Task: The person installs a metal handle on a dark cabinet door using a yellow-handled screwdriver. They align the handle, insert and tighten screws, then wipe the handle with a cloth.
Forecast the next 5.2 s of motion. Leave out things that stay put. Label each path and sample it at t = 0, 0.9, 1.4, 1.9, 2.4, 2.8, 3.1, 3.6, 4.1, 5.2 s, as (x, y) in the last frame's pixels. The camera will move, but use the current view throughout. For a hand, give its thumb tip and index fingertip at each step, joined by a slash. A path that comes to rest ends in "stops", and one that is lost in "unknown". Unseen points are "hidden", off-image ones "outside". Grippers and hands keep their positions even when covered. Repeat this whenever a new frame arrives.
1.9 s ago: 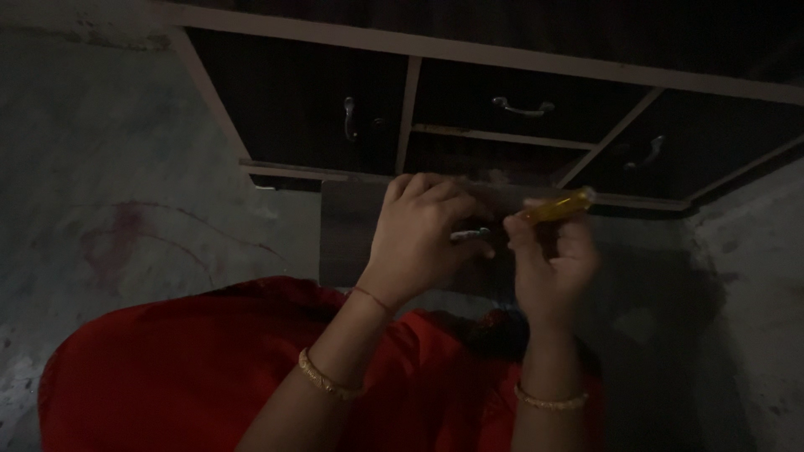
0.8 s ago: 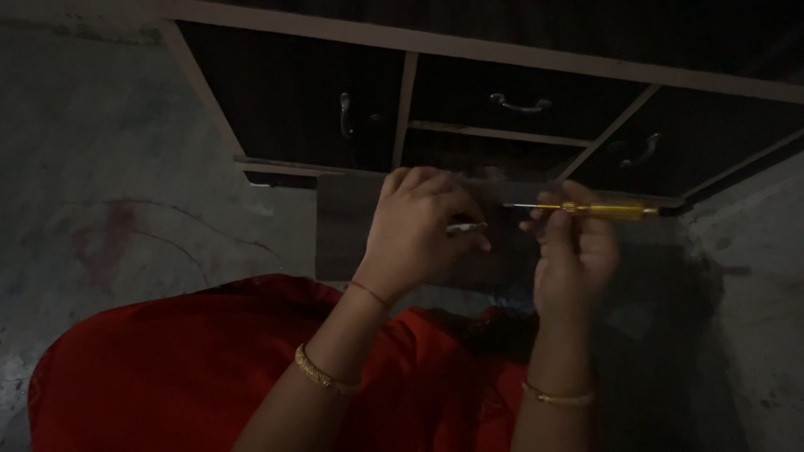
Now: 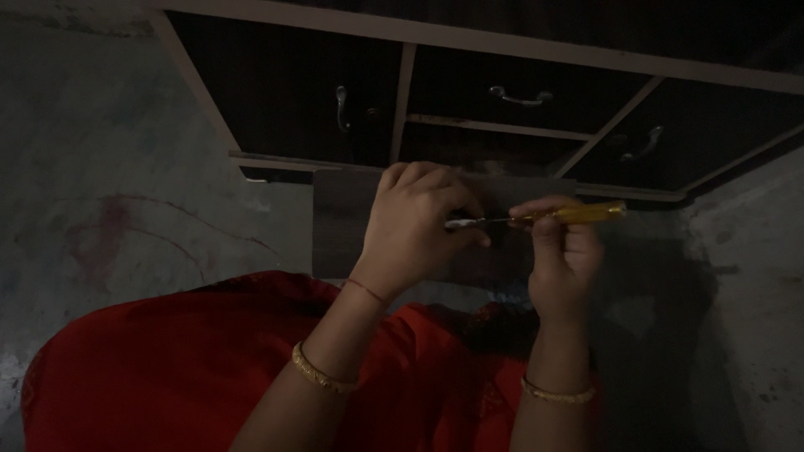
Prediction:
yellow-handled screwdriver: (562, 215) (546, 218) (546, 227) (574, 213) (564, 219) (542, 225) (547, 222) (535, 208) (540, 204) (543, 218)
right hand: (543, 218)/(527, 207) (516, 217)/(511, 215) (506, 219)/(519, 215) (557, 216)/(558, 188) (537, 221)/(538, 199) (514, 222)/(516, 219) (507, 215)/(521, 214) (509, 217)/(510, 203) (505, 215)/(510, 210) (498, 217)/(497, 211)

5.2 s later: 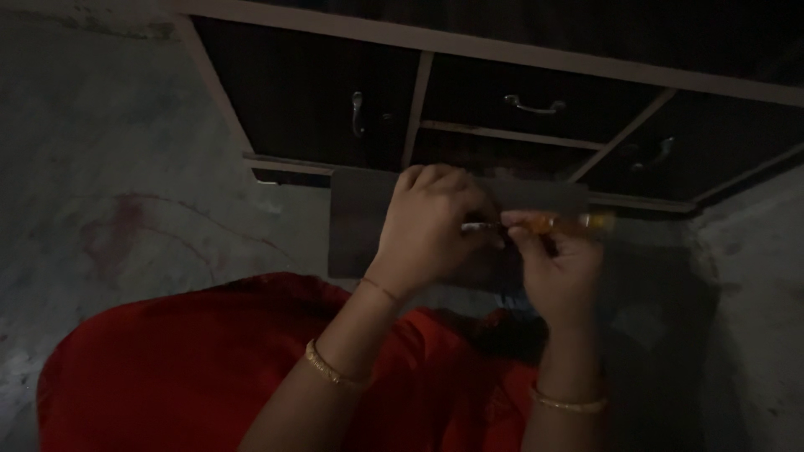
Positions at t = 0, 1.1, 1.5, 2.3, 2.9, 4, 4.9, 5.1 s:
yellow-handled screwdriver: (555, 225) (569, 239) (592, 237) (578, 220) (571, 223) (565, 217) (618, 218) (594, 239)
left hand: (491, 234)/(484, 218) (495, 236)/(485, 217) (499, 239)/(482, 217) (498, 242)/(483, 215) (500, 240)/(481, 219) (477, 243)/(476, 211) (448, 232)/(447, 213) (449, 234)/(447, 212)
right hand: (510, 222)/(509, 217) (525, 222)/(534, 192) (556, 216)/(559, 198) (533, 215)/(535, 211) (524, 219)/(527, 214) (520, 214)/(526, 217) (573, 231)/(569, 193) (602, 226)/(551, 207)

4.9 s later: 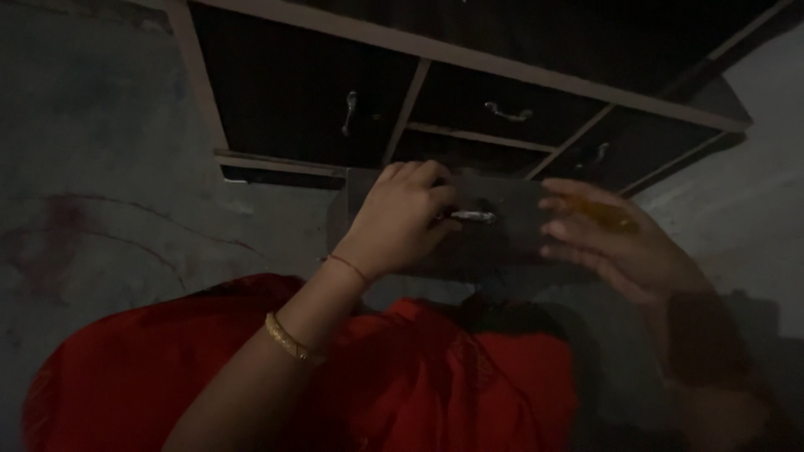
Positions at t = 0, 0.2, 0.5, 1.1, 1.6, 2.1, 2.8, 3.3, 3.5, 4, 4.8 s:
yellow-handled screwdriver: (593, 210) (579, 227) (557, 245) (527, 227) (526, 225) (519, 222) (525, 225) (529, 228) (527, 228) (522, 226) (545, 220)
silver metal handle: (467, 216) (468, 216) (471, 219) (477, 219) (479, 220) (477, 223) (478, 218) (483, 225) (480, 221) (478, 220) (484, 228)
dark wooden drawer: (457, 225) (458, 227) (460, 229) (463, 227) (466, 228) (466, 228) (468, 228) (472, 235) (469, 232) (466, 227) (474, 236)
left hand: (455, 225)/(454, 208) (456, 227)/(453, 207) (457, 230)/(457, 211) (461, 228)/(460, 213) (461, 228)/(458, 216) (462, 233)/(464, 217) (462, 229)/(461, 212) (464, 233)/(461, 217) (464, 230)/(460, 212) (462, 227)/(459, 211) (464, 240)/(464, 223)
right hand: (560, 221)/(549, 190) (590, 216)/(538, 202) (554, 257)/(542, 215) (540, 241)/(527, 226) (540, 244)/(527, 228) (551, 235)/(518, 215) (534, 223)/(526, 223) (543, 238)/(545, 231) (549, 234)/(541, 225) (533, 232)/(550, 241) (570, 240)/(552, 223)

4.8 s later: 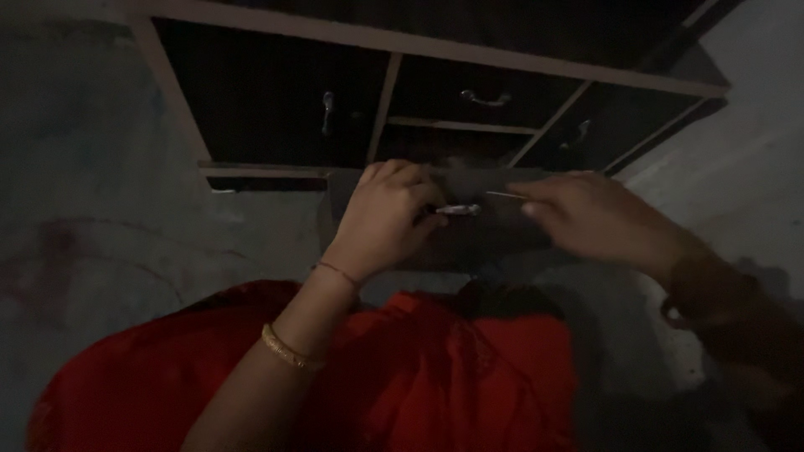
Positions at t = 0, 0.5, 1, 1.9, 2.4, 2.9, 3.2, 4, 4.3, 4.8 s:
yellow-handled screwdriver: (515, 196) (498, 207) (491, 207) (491, 205) (492, 204) (488, 204) (487, 204) hidden hidden hidden
left hand: (437, 223)/(435, 207) (440, 220)/(436, 210) (436, 219)/(434, 205) (433, 217)/(430, 204) (435, 217)/(430, 206) (434, 217)/(433, 207) (435, 217)/(433, 205) (440, 216)/(435, 198) (441, 218)/(436, 198) (430, 211)/(405, 155)
right hand: (540, 213)/(523, 198) (537, 221)/(510, 206) (537, 231)/(498, 202) (542, 201)/(515, 189) (527, 216)/(504, 203) (536, 216)/(498, 200) (530, 215)/(502, 197) (534, 223)/(520, 217) (538, 221)/(515, 219) (515, 206)/(526, 213)

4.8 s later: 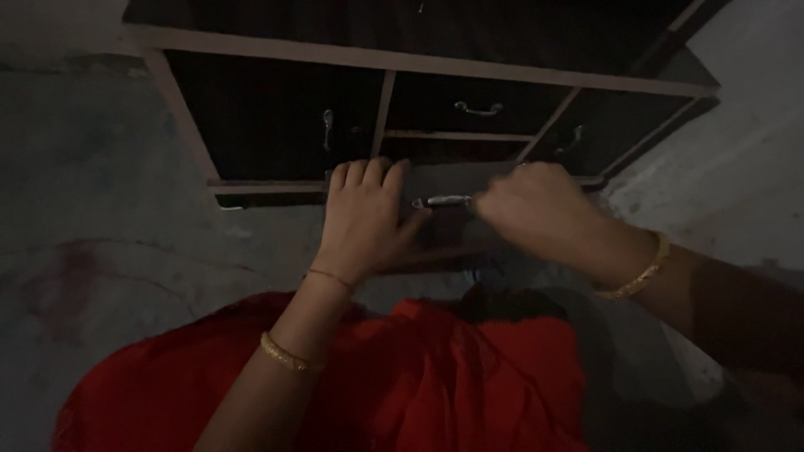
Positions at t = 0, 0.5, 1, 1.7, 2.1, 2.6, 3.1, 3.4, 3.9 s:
yellow-handled screwdriver: hidden (475, 202) (474, 199) (476, 198) (534, 179) (490, 203) (488, 203) stops
right hand: (504, 208)/(514, 214) (503, 207)/(506, 217) (498, 201)/(481, 201) (502, 208)/(485, 198) (544, 192)/(536, 175) (506, 217)/(499, 205) (503, 217)/(498, 211) (499, 215)/(492, 206) (500, 203)/(493, 193)

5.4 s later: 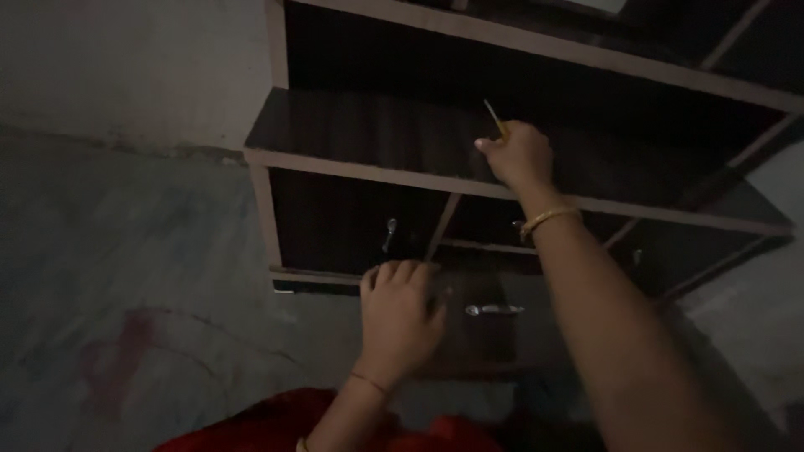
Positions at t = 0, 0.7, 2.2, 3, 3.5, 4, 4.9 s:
yellow-handled screwdriver: (500, 124) (553, 192) (543, 347) (543, 348) (539, 344) stops
silver metal handle: (494, 309) (494, 309) (483, 330) (486, 347) (482, 333) stops
left hand: (445, 292)/(433, 266) (441, 303)/(446, 282) (457, 334)/(451, 306) (448, 332)/(448, 305) stops
right hand: (479, 140)/(494, 137) (517, 186)/(517, 192) (501, 335)/(519, 354) (504, 341)/(519, 356) (499, 330)/(504, 331) stops

